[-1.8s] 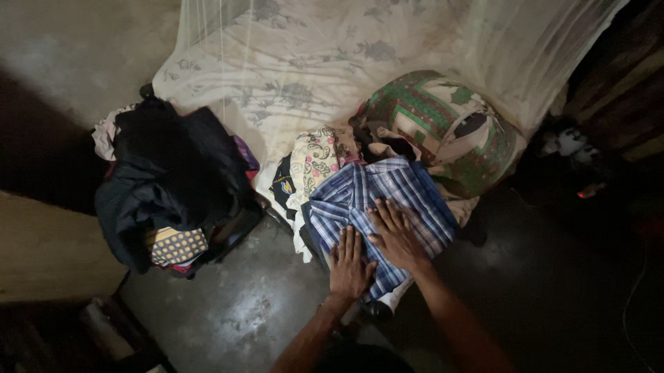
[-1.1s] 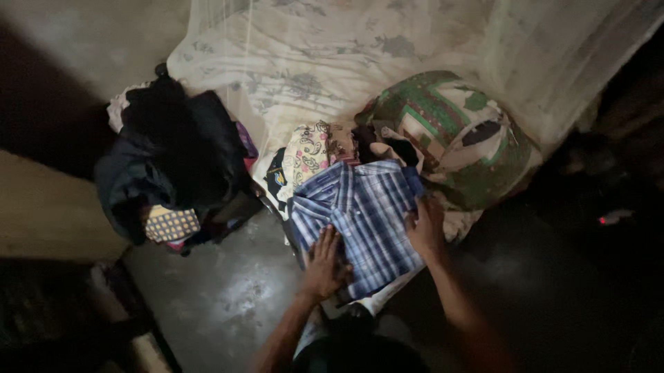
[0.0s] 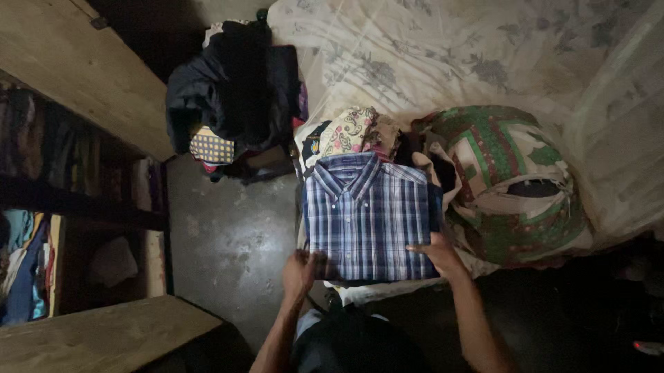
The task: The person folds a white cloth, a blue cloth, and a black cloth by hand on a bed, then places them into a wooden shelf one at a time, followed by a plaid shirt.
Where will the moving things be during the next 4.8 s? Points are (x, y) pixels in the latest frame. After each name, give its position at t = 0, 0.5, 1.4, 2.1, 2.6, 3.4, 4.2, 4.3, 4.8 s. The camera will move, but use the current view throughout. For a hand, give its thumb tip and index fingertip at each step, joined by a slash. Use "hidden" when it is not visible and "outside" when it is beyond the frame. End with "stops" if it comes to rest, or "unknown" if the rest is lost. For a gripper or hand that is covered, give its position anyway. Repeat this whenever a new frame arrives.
folded blue plaid shirt: (368, 221) (368, 212) (379, 209) (382, 208) (386, 212) (391, 218) (400, 213) stops
left hand: (314, 252)/(307, 255) (316, 264)/(310, 272) (345, 260)/(326, 228) (322, 255)/(307, 238) (322, 222)/(331, 219) (335, 203)/(340, 211) (343, 202)/(348, 204) (341, 199)/(343, 204) (329, 193)/(341, 192)
right hand: (408, 246)/(427, 228) (414, 250)/(425, 248) (419, 249)/(424, 242) (420, 247)/(435, 243) (442, 228)/(436, 227) (413, 194)/(424, 199) (423, 207)/(438, 199) (425, 209)/(441, 201) (427, 217)/(434, 208)

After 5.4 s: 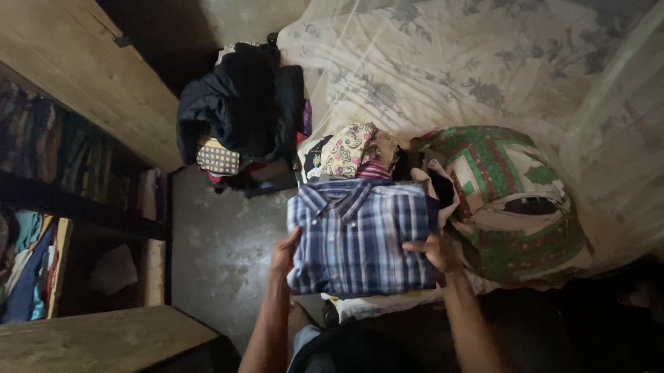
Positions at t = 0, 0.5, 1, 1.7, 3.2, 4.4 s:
folded blue plaid shirt: (362, 238) (307, 271) (284, 266) (201, 236) outside outside
left hand: (295, 227)/(303, 221) (242, 269)/(252, 265) (217, 277)/(224, 270) (132, 263)/(143, 255) outside outside
right hand: (406, 245)/(400, 239) (360, 276)/(347, 265) (342, 270)/(331, 255) (255, 239)/(242, 226) outside outside

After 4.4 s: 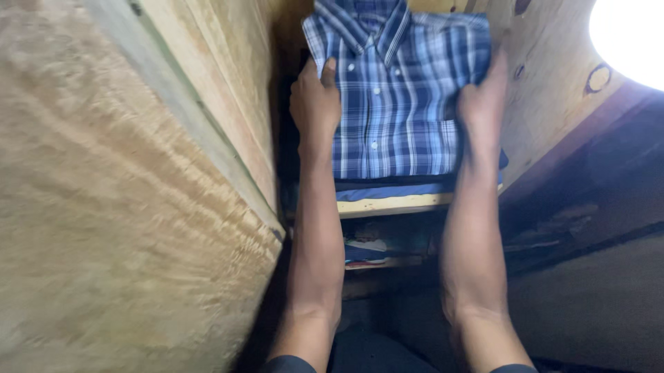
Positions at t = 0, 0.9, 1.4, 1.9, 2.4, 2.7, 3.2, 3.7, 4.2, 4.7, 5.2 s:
folded blue plaid shirt: (394, 93) (385, 111) stops
left hand: (332, 64)/(328, 61) (322, 118)/(311, 103) (375, 81)/(352, 52) (368, 77)/(340, 60) (352, 129)/(330, 114) (374, 168)/(366, 146) (338, 162)/(339, 146) (392, 117)/(393, 88) (386, 127)/(377, 106) (348, 158)/(325, 133) (389, 299)/(395, 274)
right hand: (471, 92)/(499, 35) (464, 110)/(477, 85) (391, 75)/(404, 43) (386, 81)/(404, 57) (403, 112)/(416, 88) (420, 154)/(427, 120) (429, 163)/(434, 131) (398, 125)/(401, 95) (393, 131)/(401, 105) (412, 143)/(432, 113) (393, 296)/(404, 265)

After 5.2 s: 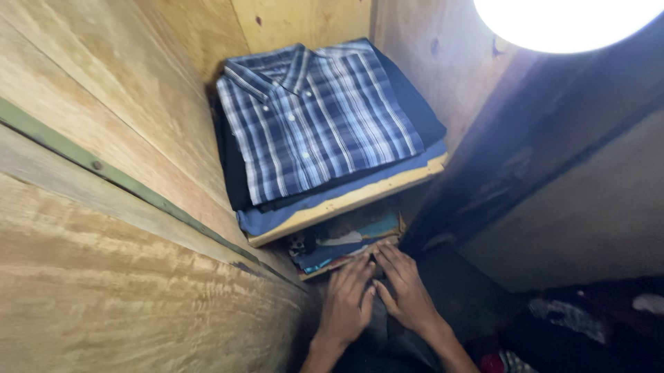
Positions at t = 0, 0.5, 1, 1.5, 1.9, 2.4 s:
left hand: (372, 289)/(370, 264) (402, 341)/(399, 305) outside outside outside outside
right hand: (375, 285)/(376, 252) (411, 337)/(416, 297) outside outside outside outside

